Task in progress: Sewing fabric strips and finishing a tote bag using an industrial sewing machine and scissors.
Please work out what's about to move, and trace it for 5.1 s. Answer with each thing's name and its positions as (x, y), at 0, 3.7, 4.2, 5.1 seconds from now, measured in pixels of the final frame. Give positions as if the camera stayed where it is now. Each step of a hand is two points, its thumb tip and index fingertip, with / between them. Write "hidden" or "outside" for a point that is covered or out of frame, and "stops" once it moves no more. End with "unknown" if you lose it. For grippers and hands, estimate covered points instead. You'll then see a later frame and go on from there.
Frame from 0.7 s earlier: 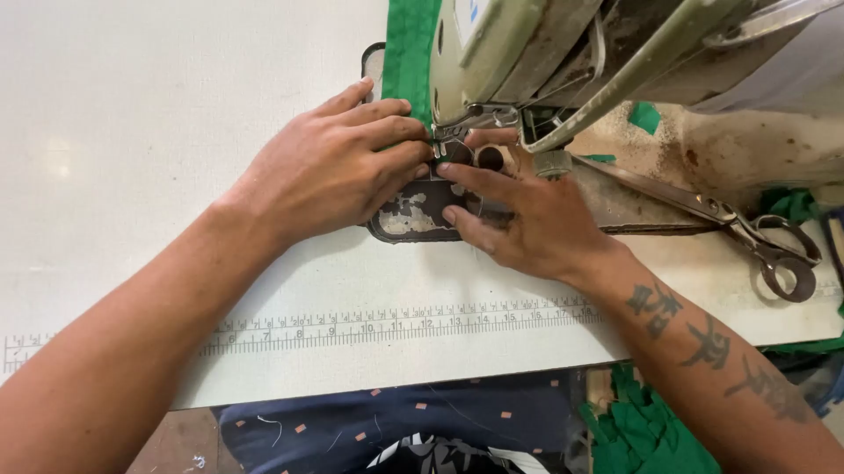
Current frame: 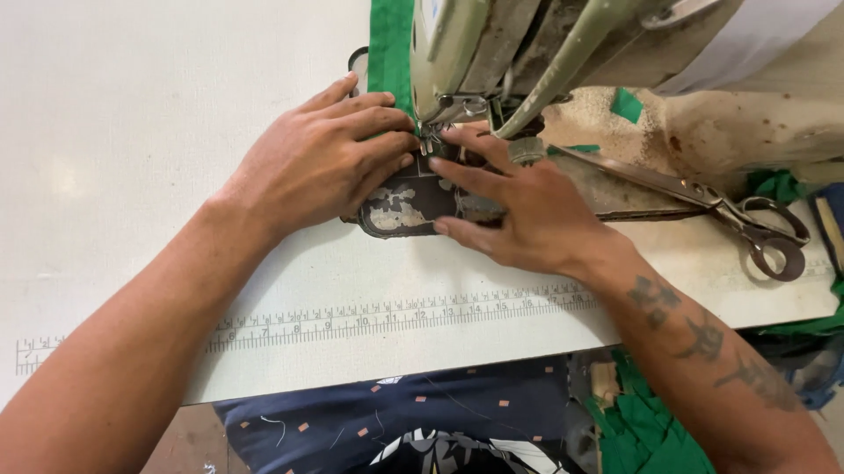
green fabric strip with zipper: (390, 53) (195, 103) (126, 173) (126, 161)
large metal scissors: (712, 201) (707, 199) (683, 259) (505, 298)
left hand: (408, 167)/(418, 140) (303, 212)/(277, 139) (295, 281)/(309, 252) (287, 264)/(303, 246)
right hand: (448, 222)/(437, 170) (747, 228)/(740, 201) (710, 350)/(704, 277) (577, 338)/(535, 306)

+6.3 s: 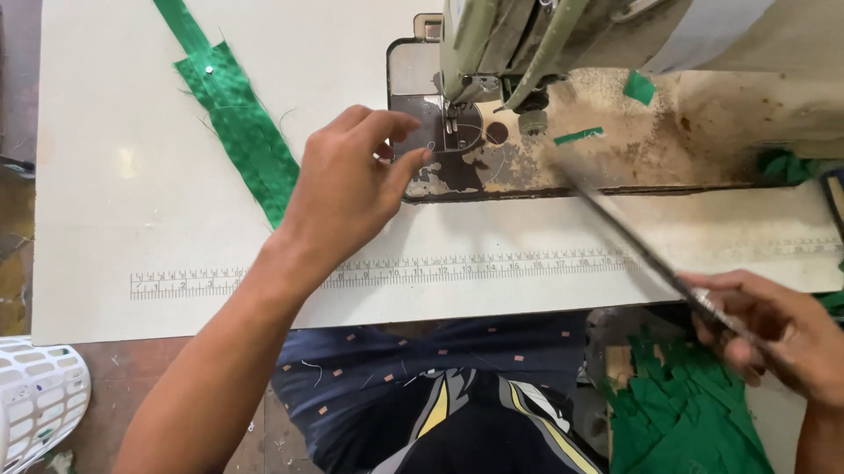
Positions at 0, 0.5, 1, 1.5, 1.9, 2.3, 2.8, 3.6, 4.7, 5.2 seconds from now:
large metal scissors: (666, 273) (674, 180) (682, 178) (697, 191) (697, 191) (697, 191) (697, 191) (638, 223) (715, 353) (599, 299)
white sewing thread: (438, 149) (483, 110) (491, 91) (482, 161) (464, 185) (486, 173) (491, 319) (472, 266) (471, 208) (518, 242)
left hand: (429, 157)/(417, 130) (479, 116)/(475, 114) (492, 98)/(495, 112) (416, 138)/(417, 155) (458, 310)/(453, 310) (388, 174)/(435, 139) (463, 318)/(501, 298) (471, 271)/(463, 271) (495, 270)/(501, 257) (505, 253)/(491, 256)
right hand: (715, 345)/(688, 283) (668, 250)/(674, 190) (659, 251)/(691, 193) (546, 224)/(533, 192) (491, 193)/(466, 180) (524, 221)/(532, 251) (522, 364)/(501, 366) (634, 224)/(628, 193) (667, 361)/(659, 314) (548, 291)/(585, 319)

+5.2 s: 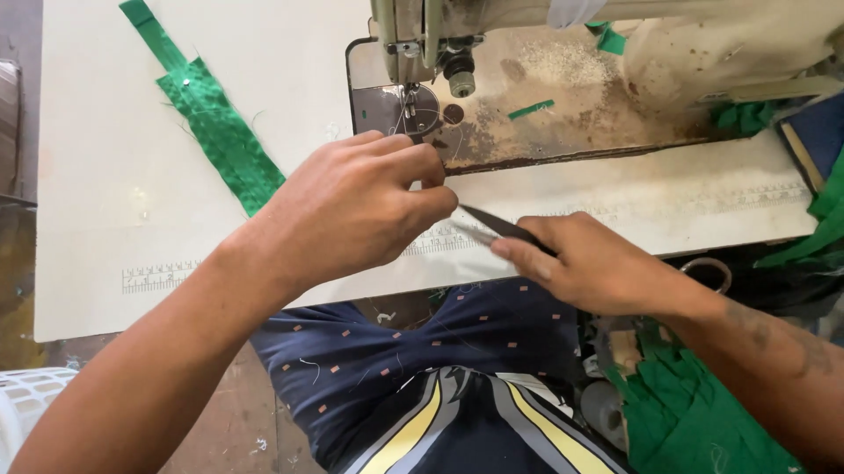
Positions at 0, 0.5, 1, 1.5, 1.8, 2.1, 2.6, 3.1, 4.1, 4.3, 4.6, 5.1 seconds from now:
large metal scissors: (543, 249) (686, 164) (681, 155) stops
white sewing thread: (451, 195) (390, 108) (407, 112) (425, 116) (426, 118) (426, 117) (426, 118) (421, 115) (405, 105) (416, 103) (418, 102) (423, 104)
left hand: (439, 205)/(426, 209) (384, 109)/(384, 106) (387, 109)/(396, 108) (390, 104)/(392, 106) (388, 101)/(391, 105) (386, 99)/(392, 102) (387, 103)/(392, 103) (386, 99)/(391, 100) (386, 123)/(389, 110) (407, 104)/(389, 92) (380, 115)/(377, 121) (415, 99)/(389, 99)
right hand: (495, 247)/(534, 272) (576, 132)/(566, 104) (412, 102)/(452, 103) (431, 111)/(467, 115) (440, 117)/(471, 118) (446, 121)/(474, 118) (457, 125)/(478, 120) (440, 116)/(469, 128) (435, 104)/(433, 113) (462, 77)/(452, 76) (476, 74)/(462, 63) (435, 82)/(424, 80)

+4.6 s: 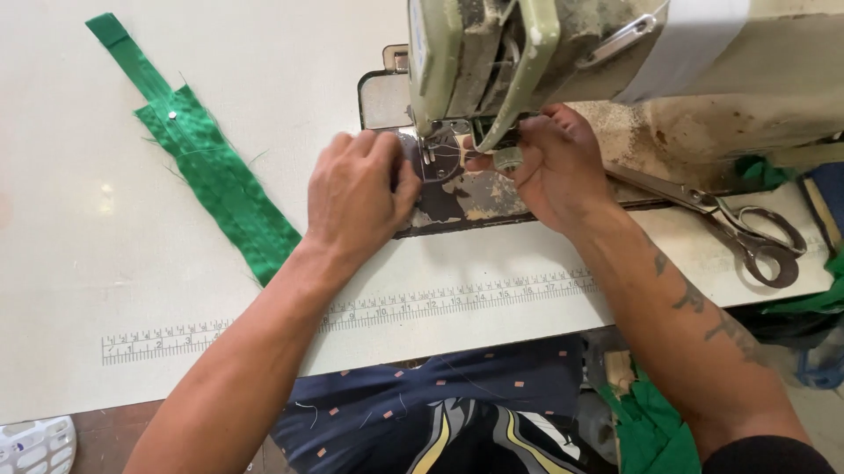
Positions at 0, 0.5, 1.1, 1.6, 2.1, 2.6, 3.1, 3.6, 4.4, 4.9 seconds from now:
green fabric strip with zipper: (215, 180) (215, 180) (215, 180) (215, 180) (215, 180) (215, 180) (215, 180) (215, 180) (256, 219) (311, 304)
white sewing thread: (448, 150) (458, 157) (440, 150) (425, 145) (411, 143) (415, 148) (417, 152) (435, 159) (398, 176) (398, 176)
left hand: (405, 161)/(400, 167) (449, 152)/(420, 150) (421, 159)/(410, 163) (418, 159)/(411, 161) (391, 148)/(391, 152) (394, 159)/(392, 163) (388, 158)/(384, 159) (431, 189)/(437, 175) (363, 283)/(358, 255) (432, 308)/(450, 288)
right hand: (516, 127)/(499, 112) (473, 136)/(459, 132) (464, 139)/(456, 149) (443, 150)/(452, 136) (453, 149)/(454, 143) (469, 145)/(469, 152) (460, 151)/(464, 167) (521, 197)/(516, 203) (548, 223)/(560, 210) (471, 298)/(491, 278)

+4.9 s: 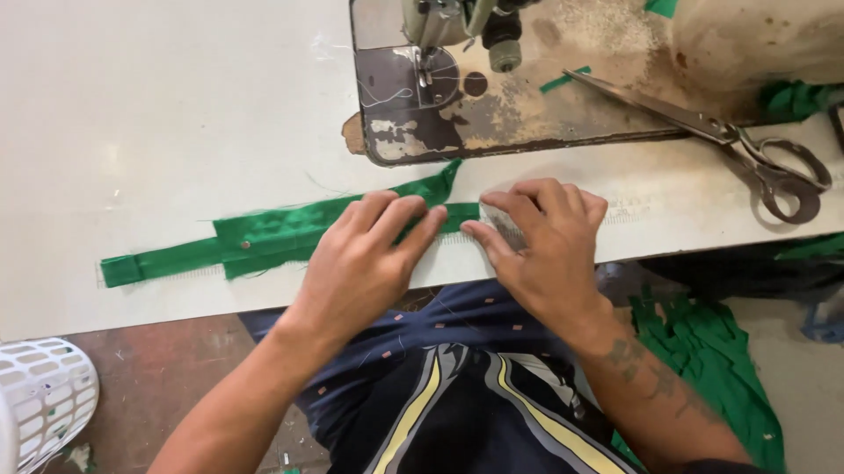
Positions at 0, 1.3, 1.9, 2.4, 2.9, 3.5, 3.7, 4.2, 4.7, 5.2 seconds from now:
green fabric strip with zipper: (301, 233) (400, 295) (423, 244) (411, 218) (415, 211) (433, 197) (432, 194) (432, 192) (430, 202) (432, 201)
left hand: (420, 230)/(439, 208) (420, 201)/(403, 155) (421, 154)/(402, 121) (402, 163)/(402, 124) (406, 164)/(404, 118) (416, 125)/(409, 82) (416, 125)/(407, 85) (427, 134)/(416, 83) stops
right hand: (462, 225)/(483, 203) (428, 194)/(410, 153) (473, 130)/(418, 121) (481, 128)/(417, 119) (485, 117)/(417, 115) (492, 110)/(428, 83) (498, 112)/(427, 84) (488, 96)/(446, 79) (463, 84)/(452, 71) (437, 121)/(428, 84)

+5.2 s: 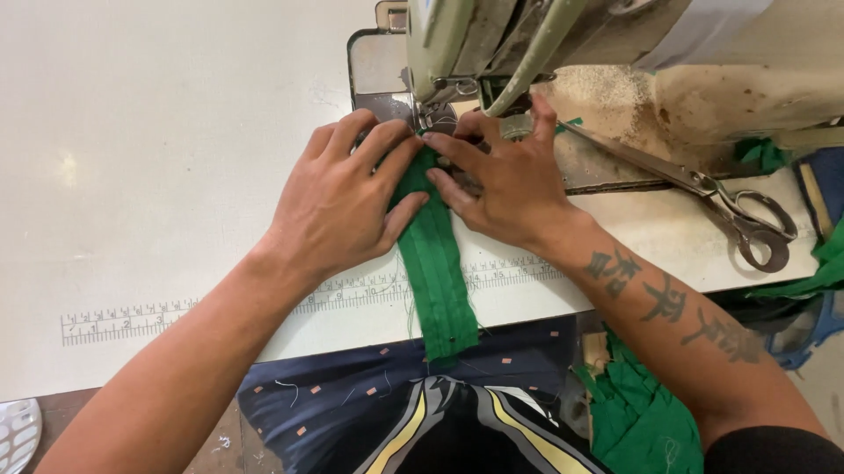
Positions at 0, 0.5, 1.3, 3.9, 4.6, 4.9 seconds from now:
green fabric strip with zipper: (434, 266) (435, 264) (427, 262) (406, 271) (389, 305) (415, 295)
left hand: (426, 196)/(414, 141) (427, 192)/(413, 132) (425, 190)/(414, 129) (421, 316)/(382, 225) (416, 368)/(371, 294) (427, 331)/(388, 277)
right hand: (433, 174)/(426, 139) (436, 169)/(427, 134) (474, 112)/(488, 103) unknown

